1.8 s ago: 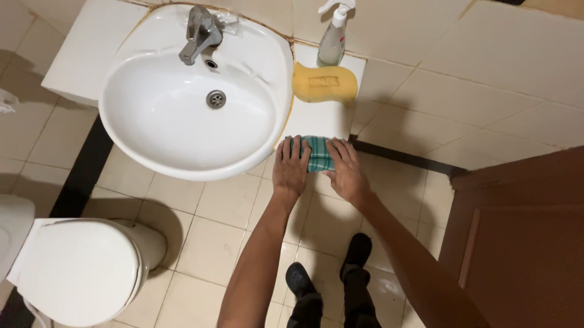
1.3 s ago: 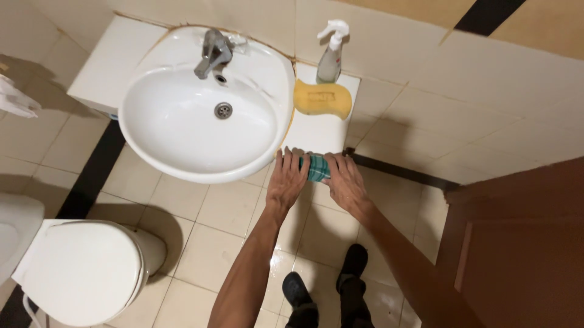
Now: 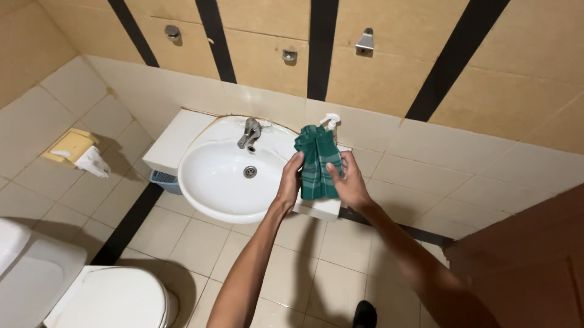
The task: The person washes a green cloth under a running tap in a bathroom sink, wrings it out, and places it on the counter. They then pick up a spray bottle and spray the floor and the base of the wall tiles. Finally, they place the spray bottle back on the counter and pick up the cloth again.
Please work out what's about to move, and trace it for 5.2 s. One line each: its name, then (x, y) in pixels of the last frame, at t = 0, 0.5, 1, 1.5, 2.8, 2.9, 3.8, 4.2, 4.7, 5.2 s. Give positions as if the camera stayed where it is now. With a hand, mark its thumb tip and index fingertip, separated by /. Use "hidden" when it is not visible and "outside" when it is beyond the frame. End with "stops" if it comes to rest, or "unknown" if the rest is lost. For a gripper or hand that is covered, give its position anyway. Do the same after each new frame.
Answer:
green plaid cloth: (318, 164) (314, 176) (310, 187) (307, 189) (319, 180) (320, 182) (317, 186) (316, 185) (312, 187) (311, 188)
left hand: (301, 153)/(314, 151) (302, 166)/(302, 157) (301, 182)/(302, 166) (298, 184)/(298, 172) (312, 178)/(315, 165) (311, 174)/(311, 163) (312, 167)/(309, 161) (311, 165)/(309, 159) (302, 166)/(303, 160) (290, 162)/(299, 161)
right hand: (328, 165)/(333, 158) (330, 177)/(337, 169) (318, 180)/(319, 158) (320, 186)/(327, 169) (316, 190)/(319, 165) (317, 181)/(322, 168) (323, 171)/(319, 163) (323, 169)/(319, 161) (319, 172)/(316, 163) (322, 175)/(333, 136)

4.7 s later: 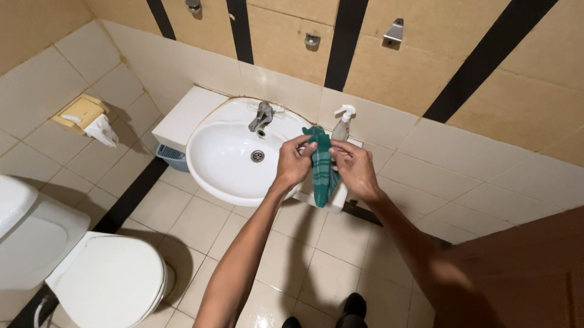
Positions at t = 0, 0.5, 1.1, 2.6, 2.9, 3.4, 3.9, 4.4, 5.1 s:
green plaid cloth: (322, 166) (321, 166) (329, 163) (322, 163) (329, 171) (335, 164) (323, 167) (332, 166) (330, 162)
left hand: (315, 144)/(316, 139) (304, 139)/(313, 139) (317, 151)/(310, 134) (311, 149)/(294, 147) (312, 166)/(297, 155) (322, 160)/(302, 129) (319, 160)/(323, 145) (319, 165)/(312, 148) (321, 160)/(312, 148)
right hand: (332, 151)/(329, 143) (334, 154)/(349, 118) (340, 147)/(341, 136) (347, 147)/(352, 142) (348, 147)/(347, 135) (359, 137)/(358, 135) (340, 161)/(346, 126) (350, 150)/(349, 140) (348, 148)/(348, 148)

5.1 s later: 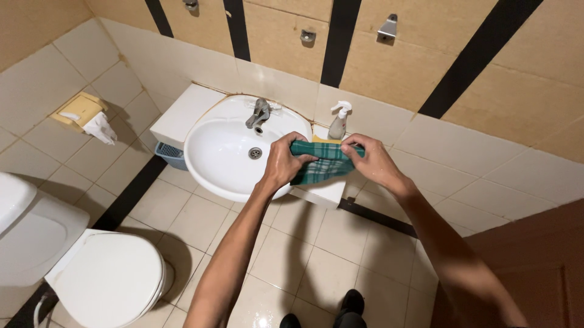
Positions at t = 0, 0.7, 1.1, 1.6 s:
green plaid cloth: (324, 161) (383, 140) (462, 149) outside
left hand: (315, 159)/(305, 147) (371, 129)/(369, 125) (450, 126)/(451, 124) outside
right hand: (342, 148)/(342, 148) (399, 136)/(403, 130) (489, 165)/(513, 151) outside

